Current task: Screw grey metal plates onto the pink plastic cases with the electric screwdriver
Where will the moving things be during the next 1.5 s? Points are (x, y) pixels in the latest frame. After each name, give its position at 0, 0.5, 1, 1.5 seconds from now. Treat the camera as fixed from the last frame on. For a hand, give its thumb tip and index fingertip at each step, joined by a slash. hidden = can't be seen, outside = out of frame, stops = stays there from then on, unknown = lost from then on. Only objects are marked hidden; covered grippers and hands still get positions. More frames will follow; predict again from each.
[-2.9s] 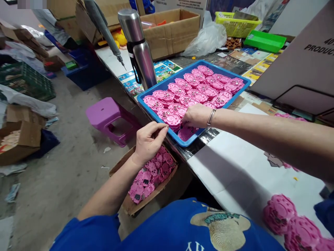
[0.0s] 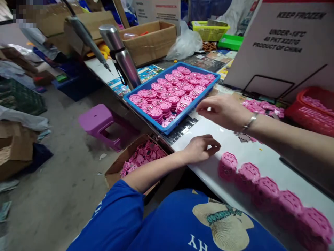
stack of pink plastic cases: (169, 121) (169, 121) (168, 121) (164, 112)
left hand: (219, 149)/(221, 149) (207, 148)/(210, 149) stops
right hand: (199, 111)/(197, 114) (168, 116)/(168, 119) (166, 115)/(167, 118) (163, 104)/(163, 107)

